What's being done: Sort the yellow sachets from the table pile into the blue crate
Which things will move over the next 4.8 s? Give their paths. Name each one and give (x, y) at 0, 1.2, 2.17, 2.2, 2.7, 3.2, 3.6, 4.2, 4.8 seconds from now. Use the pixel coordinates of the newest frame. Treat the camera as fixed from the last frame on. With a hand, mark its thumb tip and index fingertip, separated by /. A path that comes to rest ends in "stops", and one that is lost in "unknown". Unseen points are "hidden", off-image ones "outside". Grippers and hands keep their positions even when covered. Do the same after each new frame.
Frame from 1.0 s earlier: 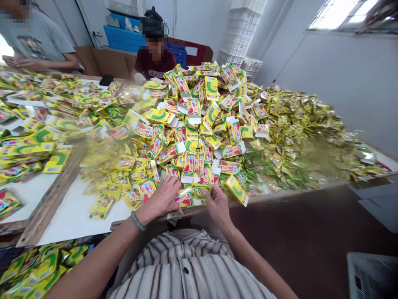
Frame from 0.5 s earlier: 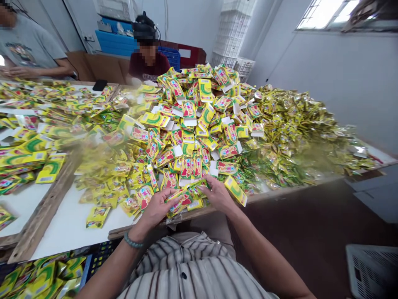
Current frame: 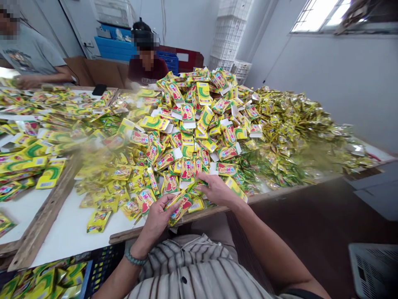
yellow watermelon-print carton: (179, 204) (176, 211) (176, 212) (177, 212) (168, 216) hidden hidden hidden hidden
yellow watermelon-print carton: hidden hidden hidden hidden hidden (172, 211) (199, 202) (183, 208) (153, 226)
green sachet: hidden hidden hidden hidden hidden hidden hidden (226, 186) (165, 202)
left hand: (180, 202)/(181, 198) (179, 206)/(177, 196) (181, 206)/(180, 194) (181, 206)/(180, 194) (171, 208)/(172, 201) (168, 187)/(160, 168) (200, 203)/(202, 197) (187, 201)/(184, 194) (156, 217)/(157, 205)
right hand: (198, 187)/(196, 185) (185, 189)/(183, 185) (185, 195)/(184, 196) (185, 194)/(184, 196) (175, 204)/(175, 194) (245, 199)/(240, 188) (222, 195)/(218, 191) (226, 184)/(225, 182) (162, 200)/(161, 199)

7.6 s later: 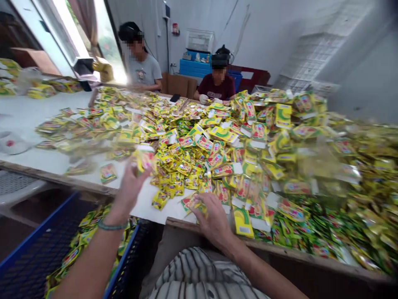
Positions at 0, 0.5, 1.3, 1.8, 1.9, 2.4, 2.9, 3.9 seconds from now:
yellow watermelon-print carton: hidden (212, 220) (221, 217) (202, 226) (196, 230) (181, 235) (182, 237) (157, 221)
green sachet: hidden hidden (292, 227) (223, 209) (212, 212) (197, 214) hidden hidden
left hand: (153, 169)/(143, 158) (197, 199)/(195, 181) (231, 217)/(225, 207) (211, 222)/(208, 208) (205, 222)/(204, 210) (188, 227)/(189, 211) (189, 230)/(192, 218) (157, 215)/(156, 205)
right hand: (196, 208)/(196, 201) (220, 202)/(216, 195) (304, 232)/(292, 221) (227, 203)/(222, 203) (217, 206)/(214, 206) (203, 205)/(197, 206) (195, 213)/(194, 218) (172, 191)/(174, 187)

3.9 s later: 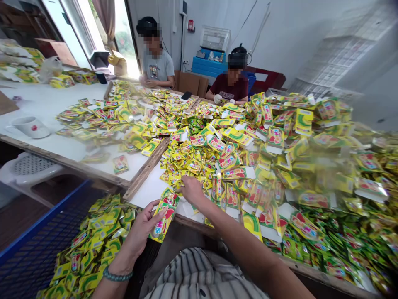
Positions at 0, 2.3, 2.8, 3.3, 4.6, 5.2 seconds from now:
yellow watermelon-print carton: (218, 187) (218, 185) (179, 194) (177, 197) (182, 214) (177, 212)
right hand: (180, 187)/(182, 183) (219, 188)/(223, 175) (210, 177)/(207, 166) (207, 175)/(207, 174) (194, 194)/(200, 195) (200, 185)/(201, 181)

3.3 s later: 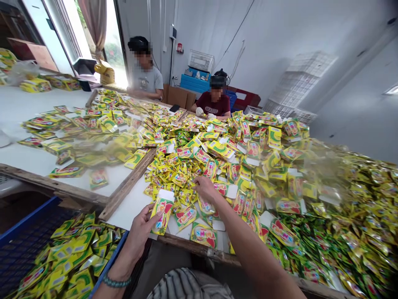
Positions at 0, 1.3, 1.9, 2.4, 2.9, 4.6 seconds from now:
yellow watermelon-print carton: (162, 213) (166, 232) (161, 230) (161, 238) (164, 237) hidden
small yellow sachet: hidden hidden (186, 193) (180, 212) (175, 213) hidden
left hand: (166, 211)/(162, 203) (170, 224)/(168, 213) (165, 223)/(162, 213) (165, 227)/(164, 217) (170, 229)/(168, 218) (136, 180)/(128, 172)
right hand: (194, 187)/(194, 186) (180, 208)/(186, 210) (186, 198)/(188, 194) (180, 213)/(178, 211) (176, 221)/(175, 207) (206, 188)/(196, 182)

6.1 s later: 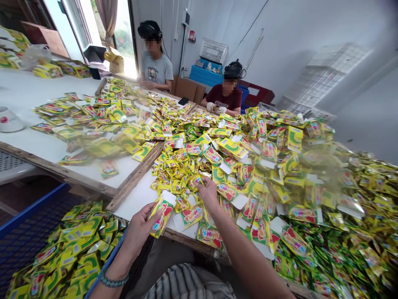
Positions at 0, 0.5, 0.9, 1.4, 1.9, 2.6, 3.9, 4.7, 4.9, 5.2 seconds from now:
yellow watermelon-print carton: (162, 214) (167, 215) (169, 218) (169, 225) (173, 226) (176, 228) hidden hidden hidden hidden
small yellow sachet: (197, 180) (191, 192) (190, 203) (190, 194) (192, 198) (191, 208) hidden hidden hidden hidden
green sachet: hidden hidden hidden hidden hidden hidden hidden (192, 188) (198, 181) (206, 187)
left hand: (164, 209)/(162, 203) (168, 210)/(169, 200) (172, 214)/(171, 203) (171, 215)/(174, 205) (174, 218)/(176, 207) (178, 220)/(179, 209) (137, 168)/(119, 154) (189, 194)/(185, 190) (181, 194)/(177, 192) (185, 203)/(186, 200)
right hand: (194, 180)/(200, 183) (190, 195)/(198, 194) (191, 205)/(200, 205) (192, 194)/(198, 199) (193, 200)/(198, 203) (188, 209)/(197, 211) (196, 185)/(193, 188) (197, 193)/(200, 194) (201, 185)/(204, 188) (210, 191)/(211, 184)

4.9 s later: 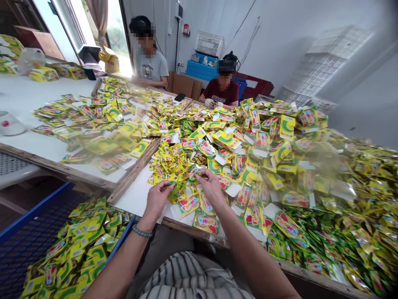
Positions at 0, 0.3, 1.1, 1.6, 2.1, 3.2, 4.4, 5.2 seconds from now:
yellow watermelon-print carton: hidden hidden (211, 199) (211, 199) (210, 199) (199, 217) (190, 247) hidden
green sachet: (193, 173) (201, 178) (213, 187) (219, 209) (236, 213) (211, 192) hidden hidden
small yellow sachet: hidden hidden (184, 176) (199, 209) hidden hidden hidden hidden
left hand: (177, 185)/(175, 184) (182, 193)/(182, 191) (188, 176)/(186, 175) (203, 204)/(195, 200) (209, 199)/(199, 200) (200, 207)/(196, 198) (196, 227)/(197, 220) (181, 192)/(185, 186)
right hand: (195, 176)/(199, 178) (205, 181)/(206, 175) (209, 189)/(213, 182) (217, 208)/(223, 207) (236, 211)/(238, 215) (210, 194)/(216, 198) (191, 228)/(196, 232) (196, 209)/(186, 204)

